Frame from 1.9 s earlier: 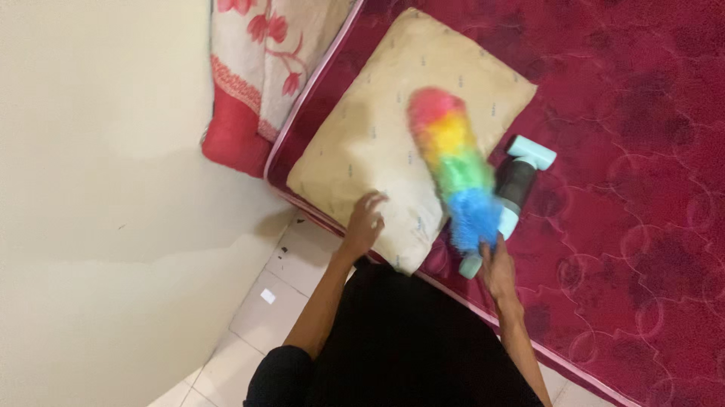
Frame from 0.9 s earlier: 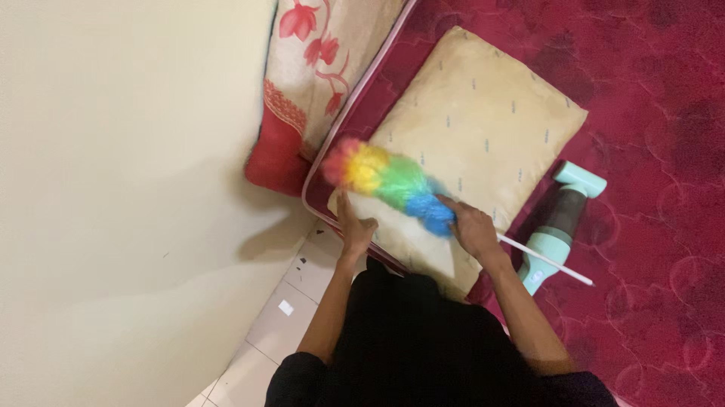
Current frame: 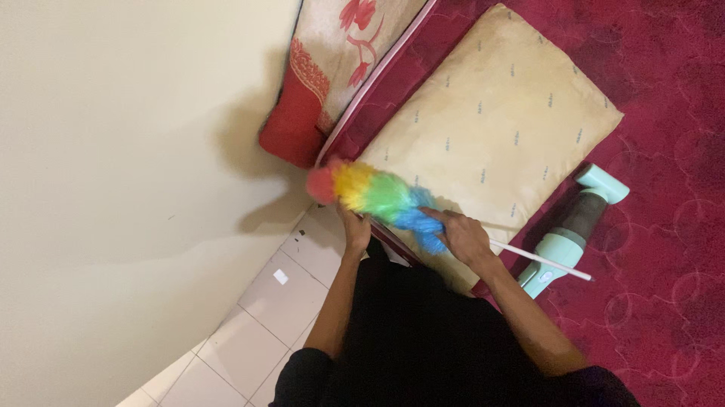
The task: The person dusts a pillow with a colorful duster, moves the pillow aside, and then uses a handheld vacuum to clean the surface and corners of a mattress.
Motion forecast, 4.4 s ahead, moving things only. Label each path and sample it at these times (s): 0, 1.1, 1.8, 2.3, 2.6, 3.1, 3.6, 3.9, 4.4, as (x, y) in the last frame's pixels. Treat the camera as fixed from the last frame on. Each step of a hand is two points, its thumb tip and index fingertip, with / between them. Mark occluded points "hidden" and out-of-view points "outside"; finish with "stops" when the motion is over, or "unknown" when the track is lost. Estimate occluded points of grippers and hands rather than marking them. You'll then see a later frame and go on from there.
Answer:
rainbow feather duster: (392, 199) (392, 189) (405, 164) (398, 177) (397, 185) (405, 188) (409, 165) (413, 150) (437, 124)
left hand: (371, 208)/(340, 190) (357, 202)/(341, 178) (362, 193)/(339, 173) (362, 203)/(345, 180) (358, 204)/(340, 184) (363, 212)/(348, 189) (360, 189)/(345, 162) (370, 174)/(355, 148) (386, 157)/(376, 120)
right hand: (437, 238)/(421, 205) (433, 221)/(432, 193) (454, 191)/(432, 166) (452, 200)/(426, 177) (446, 217)/(427, 188) (450, 228)/(436, 197) (457, 203)/(438, 171) (464, 185)/(446, 155) (483, 161)/(471, 133)

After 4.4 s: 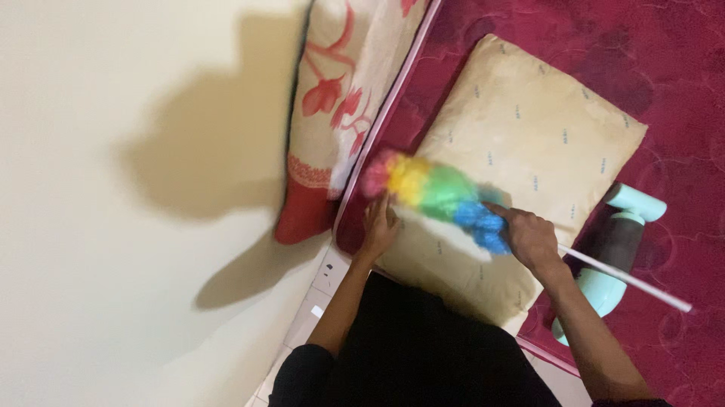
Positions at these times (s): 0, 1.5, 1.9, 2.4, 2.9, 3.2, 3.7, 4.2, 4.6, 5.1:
rainbow feather duster: (449, 196) (504, 86) (547, 92) (598, 116) (647, 162) (645, 166) (568, 139) (550, 152) (612, 187) (601, 191)
left hand: (401, 221)/(383, 189) (461, 131)/(456, 98) (496, 117)/(492, 83) (544, 141)/(567, 109) (556, 148)/(574, 120) (547, 150)/(567, 120) (517, 139)/(523, 95) (513, 156)/(530, 121) (532, 172)/(548, 139) (530, 175)/(546, 142)
right hand: (505, 230)/(486, 201) (530, 133)/(532, 110) (552, 152)/(566, 129) (589, 174)/(608, 156) (621, 206)/(638, 199) (611, 211)/(633, 203) (555, 198)/(574, 176) (546, 216)/(564, 189) (587, 234)/(606, 225) (580, 247)/(599, 232)

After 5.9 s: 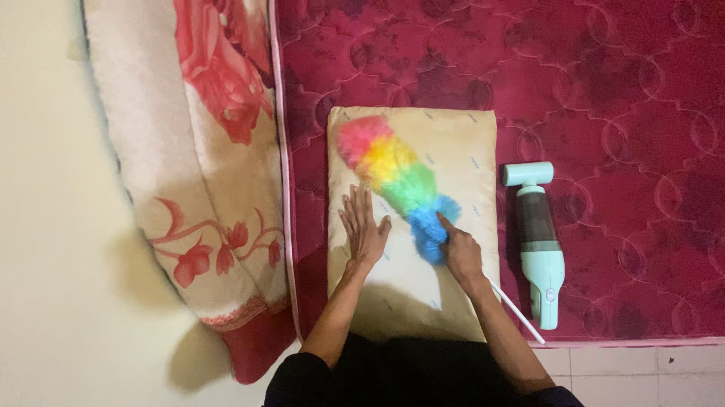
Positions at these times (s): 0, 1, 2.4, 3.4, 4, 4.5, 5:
rainbow feather duster: (410, 190) (496, 228) (487, 251) (478, 287) (446, 316) (515, 327) (476, 339)
left hand: (388, 218)/(364, 190) (408, 238)/(399, 197) (415, 291)/(407, 248) (421, 318)/(418, 274) (424, 319)/(417, 286) (428, 337)/(423, 302) (429, 336)/(424, 304)
right hand: (445, 245)/(439, 213) (497, 284)/(509, 264) (497, 302)/(505, 294) (480, 346)/(493, 326) (468, 375)/(472, 346) (514, 377)/(524, 362) (485, 392)/(495, 372)

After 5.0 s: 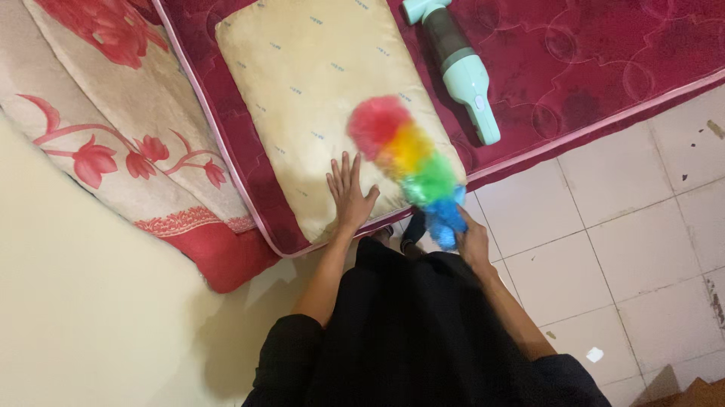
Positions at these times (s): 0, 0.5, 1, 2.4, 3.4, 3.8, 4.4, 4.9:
rainbow feather duster: (429, 182) (460, 182) (447, 198) (431, 139) (383, 101) (391, 58) (362, 25) outside
left hand: (376, 189)/(356, 156) (376, 188)/(357, 153) (349, 181)/(328, 153) (363, 189)/(336, 159) (348, 119)/(316, 87) (339, 104)/(317, 73) (335, 90)/(310, 59) (294, 74)/(268, 49)
right hand: (454, 227)/(457, 206) (478, 229)/(482, 209) (479, 241)/(477, 216) (454, 185)/(457, 167) (415, 151)/(419, 123) (414, 111)/(417, 88) (398, 64)/(402, 51) (356, 29)/(356, 5)

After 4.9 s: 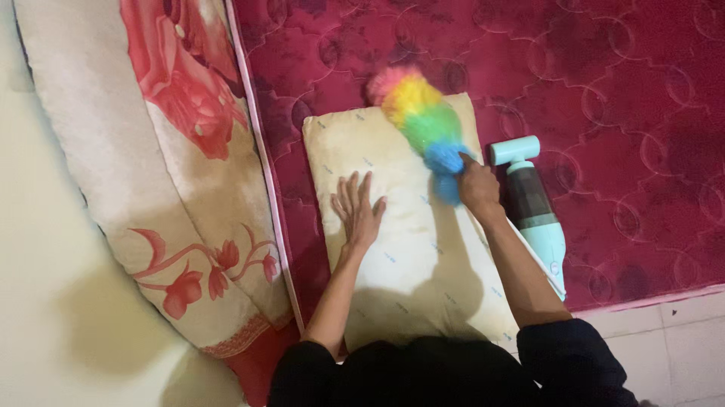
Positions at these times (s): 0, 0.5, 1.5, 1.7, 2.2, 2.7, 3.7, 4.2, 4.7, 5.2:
rainbow feather duster: (433, 128) (349, 146) (397, 170) (392, 191) (380, 235) (438, 206) (441, 171) (391, 264) (404, 328) (444, 304)
left hand: (385, 201)/(367, 174) (344, 193)/(310, 179) (344, 212)/(322, 199) (331, 215)/(313, 202) (325, 251)/(300, 239) (372, 253)/(350, 229) (409, 247)/(378, 210) (345, 260)/(322, 245) (342, 314)/(338, 299) (372, 342)/(357, 323)
right hand: (457, 176)/(461, 154) (399, 164)/(388, 151) (439, 210)/(436, 192) (446, 226)/(434, 204) (442, 259)/(422, 236) (476, 253)/(476, 231) (472, 225)/(473, 203) (444, 294)/(429, 269) (467, 340)/(447, 319) (487, 339)/(485, 320)

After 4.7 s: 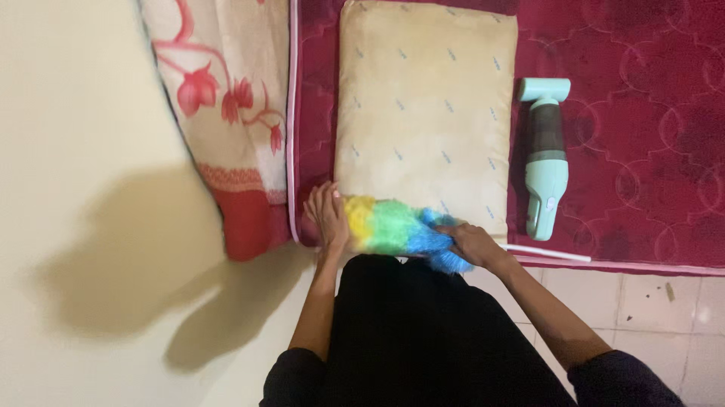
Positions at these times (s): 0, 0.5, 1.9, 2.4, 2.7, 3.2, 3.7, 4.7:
rainbow feather duster: (392, 227) (436, 214) (444, 230) (509, 257) (460, 263) (505, 259) (498, 226) (488, 179)
left hand: (338, 194)/(336, 183) (362, 221)/(352, 202) (419, 211)/(411, 186) (436, 240)/(430, 207) (415, 216)/(407, 194) (425, 230)/(421, 202) (430, 223)/(437, 195) (434, 184)/(432, 145)
right hand: (449, 249)/(436, 226) (469, 253)/(471, 238) (461, 286)/(468, 263) (502, 298)/(504, 290) (479, 317)/(484, 295) (507, 311)/(509, 296) (498, 274)/(505, 262) (493, 236)/(503, 224)

